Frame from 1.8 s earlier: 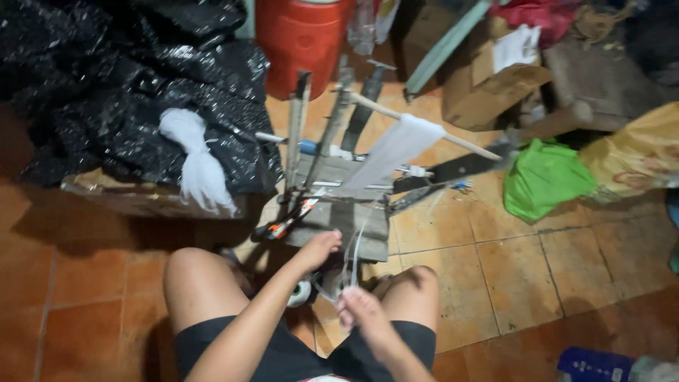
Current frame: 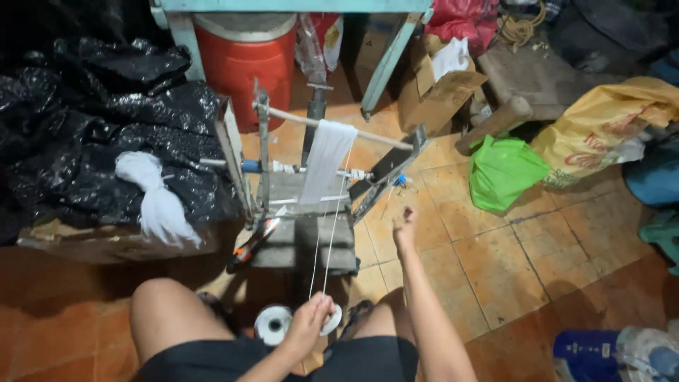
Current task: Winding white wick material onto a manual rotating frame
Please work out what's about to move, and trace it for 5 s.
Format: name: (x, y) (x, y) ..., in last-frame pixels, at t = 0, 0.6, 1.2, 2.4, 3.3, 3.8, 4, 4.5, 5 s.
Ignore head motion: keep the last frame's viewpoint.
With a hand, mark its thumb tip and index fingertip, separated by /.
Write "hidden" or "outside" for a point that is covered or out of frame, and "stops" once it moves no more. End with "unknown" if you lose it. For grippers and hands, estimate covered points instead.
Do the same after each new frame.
rotating winding frame with white wick: (327, 168) (322, 180) (326, 171) (321, 182) (319, 181) (317, 182) (321, 172) stops
thin white crank handle with wire hook: (404, 210) (396, 208) (368, 217) (415, 200) (428, 218) (423, 177) (421, 196) stops
white wick strand: (323, 260) (311, 276) (314, 263) (309, 284) (313, 283) (302, 271) (304, 254) (298, 263) (302, 257)
left hand: (327, 301)/(331, 315) (317, 289)/(321, 299) (318, 307)/(322, 311) (309, 303)/(313, 316) (314, 303)/(315, 308) (303, 286)/(305, 296) (302, 295)/(308, 294) (299, 293)/(302, 294) (301, 301)/(299, 313)
right hand: (393, 220)/(406, 208) (420, 195)/(423, 183) (387, 203)/(382, 198) (413, 195)/(409, 196) (428, 209)/(417, 209) (432, 173)/(427, 177) (416, 195)/(421, 194) (431, 195)/(424, 197) (431, 195)/(423, 196)

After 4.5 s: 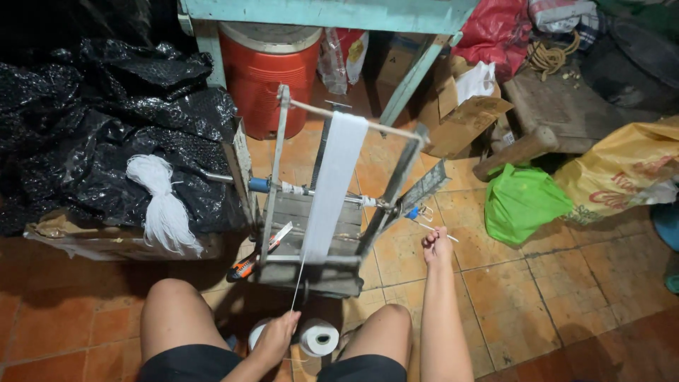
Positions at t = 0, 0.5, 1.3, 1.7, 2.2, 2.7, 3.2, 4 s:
rotating winding frame with white wick: (333, 191) (336, 191) (344, 194) (339, 183) (340, 190) (340, 185) (333, 208) (326, 190)
thin white crank handle with wire hook: (438, 232) (436, 231) (426, 240) (419, 234) (405, 235) stops
white wick strand: (298, 286) (302, 281) (301, 278) (307, 265) (315, 244) (325, 217) (317, 279) (290, 281)
left hand: (295, 320)/(298, 321) (296, 330)/(293, 342) (298, 349)/(286, 354) (326, 233)/(311, 209) (315, 210)/(319, 215) (329, 219)/(331, 218) (307, 299)/(311, 303) (276, 309)/(275, 316)
right hand: (444, 226)/(437, 228) (444, 226)/(436, 227) (431, 237)/(422, 235) (427, 237)/(418, 234) (406, 251)/(392, 251) (347, 232)/(349, 228) (330, 264)/(324, 257) (356, 159)/(365, 140)

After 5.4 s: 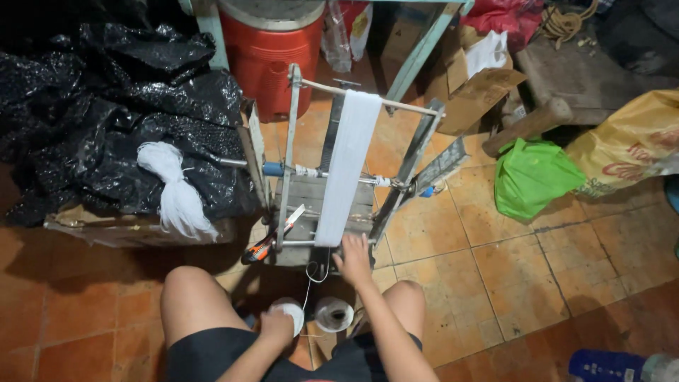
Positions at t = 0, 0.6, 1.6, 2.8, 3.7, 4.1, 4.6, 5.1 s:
rotating winding frame with white wick: (346, 172) (347, 172) (360, 184) (360, 184) (347, 177) (346, 186) (334, 187) (346, 197)
thin white crank handle with wire hook: hidden hidden hidden hidden (423, 212) (428, 205) (432, 198) (478, 166)
white wick strand: (309, 286) (332, 276) (342, 252) (346, 239) (327, 240) (317, 278) (319, 267) (319, 267)
left hand: (290, 330)/(287, 319) (327, 305)/(331, 317) (341, 247)/(358, 240) (296, 331)/(295, 311) (317, 277)/(322, 287) (316, 291)/(321, 296) (318, 278)/(320, 284) (315, 291)/(319, 290)
right hand: (334, 257)/(340, 241) (347, 258)/(343, 235) (328, 305)/(323, 322) (341, 259)/(334, 257) (410, 225)/(415, 218) (469, 197)/(460, 190) (433, 189)/(436, 192) (477, 164)/(466, 175)

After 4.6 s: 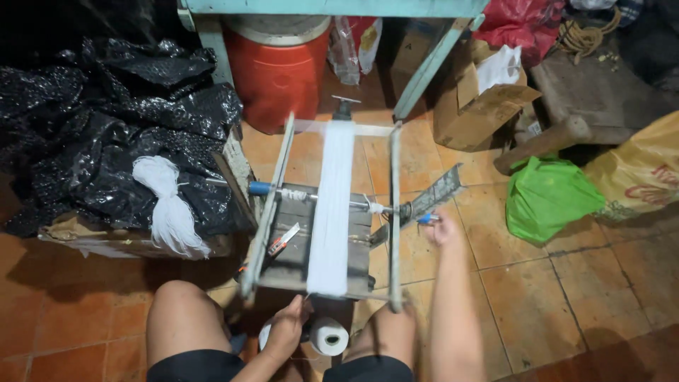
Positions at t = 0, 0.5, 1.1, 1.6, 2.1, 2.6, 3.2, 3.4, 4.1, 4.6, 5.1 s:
rotating winding frame with white wick: (333, 207) (339, 223) (335, 209) (341, 207) (345, 184) (335, 220) (335, 203) (348, 210) (338, 220) (344, 188) (339, 193)
thin white crank handle with wire hook: (435, 223) (479, 198) (476, 242) (437, 241) (470, 177) (474, 224) (466, 251) (468, 194) (460, 228) (445, 241) (462, 200)
white wick strand: (308, 296) (310, 294) (304, 296) (310, 267) (312, 278) (307, 301) (299, 296) (310, 264) (309, 290) (310, 273) (306, 294)
right hand: (437, 213)/(440, 216) (479, 194)/(468, 205) (478, 237)/(461, 240) (428, 226)/(431, 233) (459, 192)/(454, 185) (474, 218)/(459, 224) (463, 241)/(455, 249) (464, 202)/(457, 205) (456, 214)/(455, 232) (442, 231)/(439, 228) (454, 199)/(457, 206)

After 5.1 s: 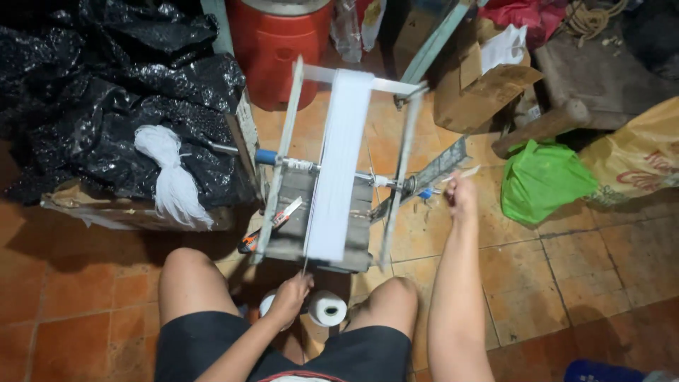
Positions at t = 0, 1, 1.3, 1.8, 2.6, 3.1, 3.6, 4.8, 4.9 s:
rotating winding frame with white wick: (338, 168) (336, 176) (347, 180) (335, 184) (342, 161) stops
thin white crank handle with wire hook: (460, 177) (461, 223) (482, 161) (481, 188) (431, 247) (420, 242) stops
white wick strand: (306, 265) (302, 271) (314, 231) (306, 267) (296, 257) (224, 251) (275, 232) (248, 254) (257, 258)
left hand: (307, 277)/(310, 285) (307, 278)/(307, 287) (311, 266)/(313, 272) (300, 302)/(301, 306) (260, 271)/(259, 275) (201, 266)/(199, 267) (255, 271)/(235, 241) (246, 276)/(242, 273) (263, 275)/(259, 276)
right hand: (452, 176)/(455, 182) (454, 214)/(446, 220) (473, 156)/(462, 162) (474, 180)/(454, 191) (425, 233)/(426, 218) (416, 230)/(415, 216) stops

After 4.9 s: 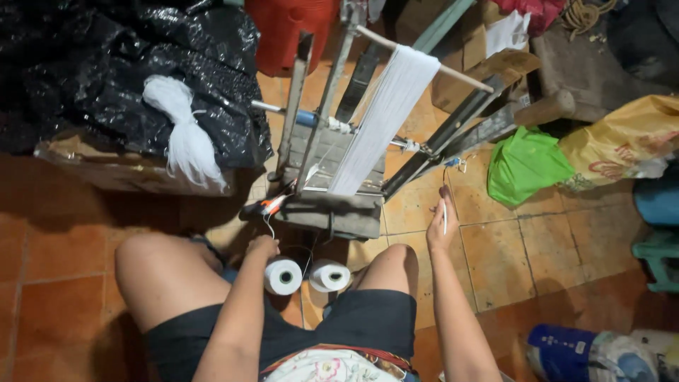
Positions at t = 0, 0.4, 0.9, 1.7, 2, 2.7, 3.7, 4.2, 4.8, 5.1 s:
rotating winding frame with white wick: (382, 123) (382, 123) (382, 123) (382, 123) (382, 123) (382, 123) (382, 123) (382, 123) (382, 123) (373, 150)
thin white crank handle with wire hook: (445, 214) (445, 215) (441, 213) (445, 208) (444, 209) (444, 211) (450, 210) (446, 211) (452, 214) (500, 176)
white wick strand: (269, 226) (256, 226) (283, 241) (297, 239) (297, 239) (281, 205) (346, 256) (349, 246) (337, 212) (343, 246)
left hand: (276, 243)/(271, 244) (234, 241)/(233, 244) (280, 262)/(276, 263) (298, 251)/(302, 269) (298, 252)/(302, 269) (254, 225)/(256, 234) (350, 334)/(338, 340) (346, 318)/(334, 322) (351, 218)/(330, 214) (344, 258)/(339, 268)
right hand: (443, 198)/(445, 186) (441, 201)/(443, 190) (438, 208)/(441, 195) (445, 198)/(444, 193) (444, 198)/(443, 193) (444, 201)/(443, 193) (441, 200)/(446, 193) (441, 199)/(442, 194) (446, 202)/(448, 196) (514, 172)/(499, 169)

